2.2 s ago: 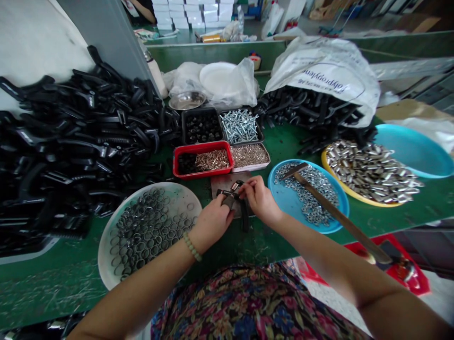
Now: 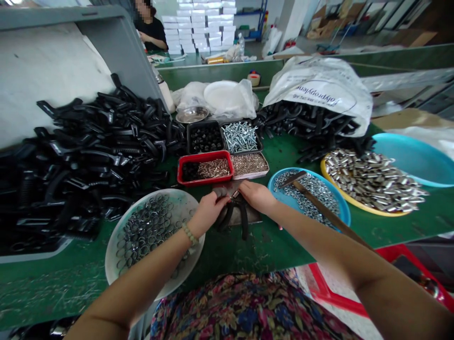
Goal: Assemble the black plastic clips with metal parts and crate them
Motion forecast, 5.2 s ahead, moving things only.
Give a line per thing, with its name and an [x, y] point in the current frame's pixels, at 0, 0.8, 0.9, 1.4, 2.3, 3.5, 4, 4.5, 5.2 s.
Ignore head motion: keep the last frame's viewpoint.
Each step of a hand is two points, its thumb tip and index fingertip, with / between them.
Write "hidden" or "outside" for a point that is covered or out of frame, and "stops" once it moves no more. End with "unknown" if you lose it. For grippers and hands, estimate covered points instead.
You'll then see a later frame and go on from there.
wooden-handled hammer: [321, 208] [321, 208] [321, 208] [321, 208] [321, 208] [319, 205] [277, 203] [274, 201] [300, 205]
left hand: [229, 197]/[230, 198] [234, 206]/[232, 206] [234, 206]/[232, 208] [233, 213]/[235, 208] [233, 213]/[233, 211] [233, 214]/[231, 214] [233, 214]/[233, 212] [233, 214]/[233, 213] [244, 161]/[242, 163]
right hand: [240, 192]/[242, 193] [242, 188]/[241, 189] [242, 189]/[241, 189] [242, 189]/[241, 190] [243, 193]/[242, 194] [301, 195]/[306, 184] [268, 203]/[260, 187] [264, 201]/[258, 185] [291, 202]/[287, 188]

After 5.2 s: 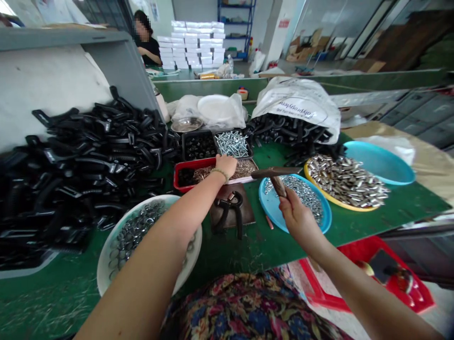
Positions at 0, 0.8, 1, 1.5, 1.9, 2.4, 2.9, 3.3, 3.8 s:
wooden-handled hammer: [287, 201] [281, 212] [278, 212] [275, 215] [274, 215] [272, 215] [270, 210] [311, 207] [308, 210]
left hand: [238, 166]/[236, 168] [237, 183]/[239, 178] [236, 197]/[234, 194] [235, 201]/[236, 199] [237, 204]/[235, 201] [234, 211]/[235, 208] [225, 231]/[229, 222] [193, 179]/[192, 177] [197, 177]/[197, 175]
right hand: [280, 200]/[276, 189] [279, 210]/[273, 201] [276, 210]/[271, 202] [274, 214]/[268, 205] [272, 213]/[267, 205] [269, 214]/[264, 206] [257, 215]/[250, 198] [295, 199]/[295, 186] [238, 210]/[244, 210]

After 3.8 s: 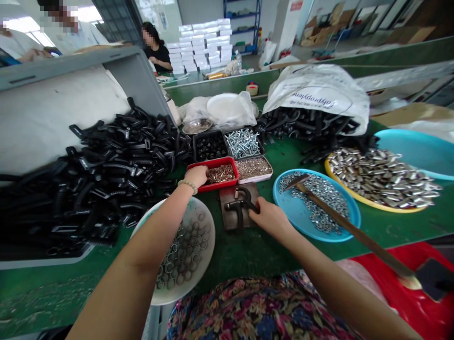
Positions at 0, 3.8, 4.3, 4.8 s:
left hand: [206, 177]/[207, 175] [280, 106]/[274, 106] [336, 160]/[332, 144] [330, 152]/[327, 137]

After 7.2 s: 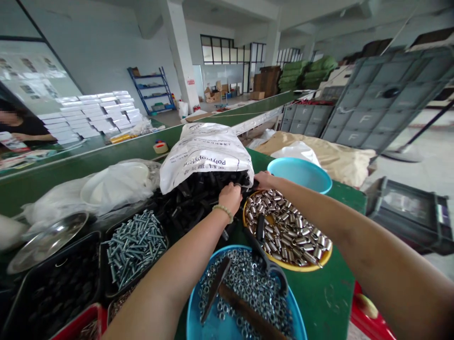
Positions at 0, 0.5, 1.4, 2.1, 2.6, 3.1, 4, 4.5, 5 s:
white woven polypropylene sack: [207, 153] [207, 153] [207, 153] [207, 153] [199, 151] [196, 152] [203, 154] stops
left hand: [242, 196]/[239, 193] [205, 210]/[207, 202] [140, 323]/[156, 289] unknown
right hand: [255, 191]/[251, 184] [243, 198]/[236, 192] [254, 270]/[234, 235] [183, 252]/[181, 235] [191, 169]/[193, 164] [212, 181]/[211, 171] [124, 261]/[126, 257] outside unknown

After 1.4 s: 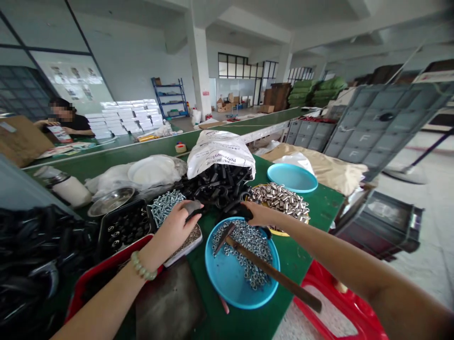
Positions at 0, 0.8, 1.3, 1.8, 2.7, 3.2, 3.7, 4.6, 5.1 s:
silver bolt: hidden hidden hidden hidden hidden [148, 240] [139, 310] outside [159, 321]
small black plastic knob: hidden hidden hidden hidden hidden [137, 236] [140, 266] outside [164, 337]
left hand: [199, 213]/[203, 206] outside unknown
right hand: [250, 224]/[238, 204] [206, 208]/[204, 199] [214, 159]/[215, 156] [227, 167]/[227, 161] [166, 213]/[166, 212] [150, 242]/[147, 239] [143, 328]/[136, 311] outside outside/[162, 334]

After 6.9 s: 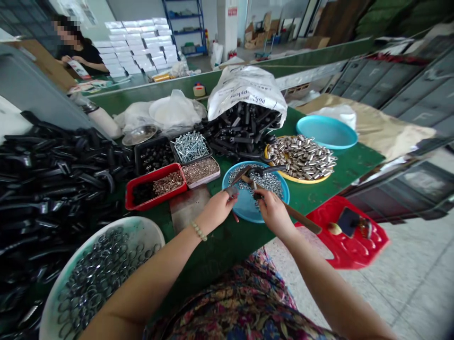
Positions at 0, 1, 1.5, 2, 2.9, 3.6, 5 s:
wooden-handled hammer: [280, 203] [258, 170] [271, 164] [274, 158] [278, 160] [278, 160] [270, 204]
silver bolt: [255, 186] hidden hidden hidden hidden hidden [208, 207]
small black plastic knob: [257, 195] [291, 168] hidden hidden hidden hidden [215, 216]
left hand: [238, 200]/[240, 196] [267, 176]/[261, 168] [265, 175]/[264, 167] [261, 163]/[259, 162] [266, 184]/[261, 181] [274, 201]/[268, 195] [209, 199]/[210, 195]
right hand: [258, 201]/[251, 194] [293, 168]/[291, 165] [284, 169]/[280, 164] [282, 165]/[277, 161] [279, 168]/[273, 163] [278, 168]/[273, 163] [222, 218]/[213, 211]

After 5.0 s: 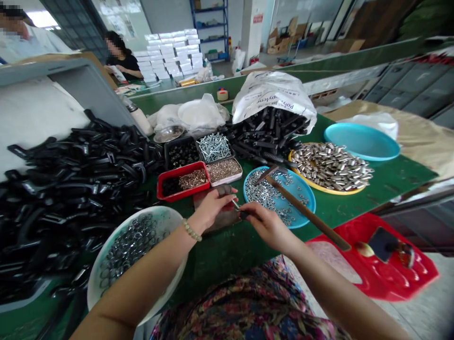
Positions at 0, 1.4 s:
silver bolt: [236, 204] [207, 236]
left hand: [238, 197]/[237, 193] [207, 236]/[208, 232]
right hand: [249, 216]/[241, 209] [220, 248]/[209, 246]

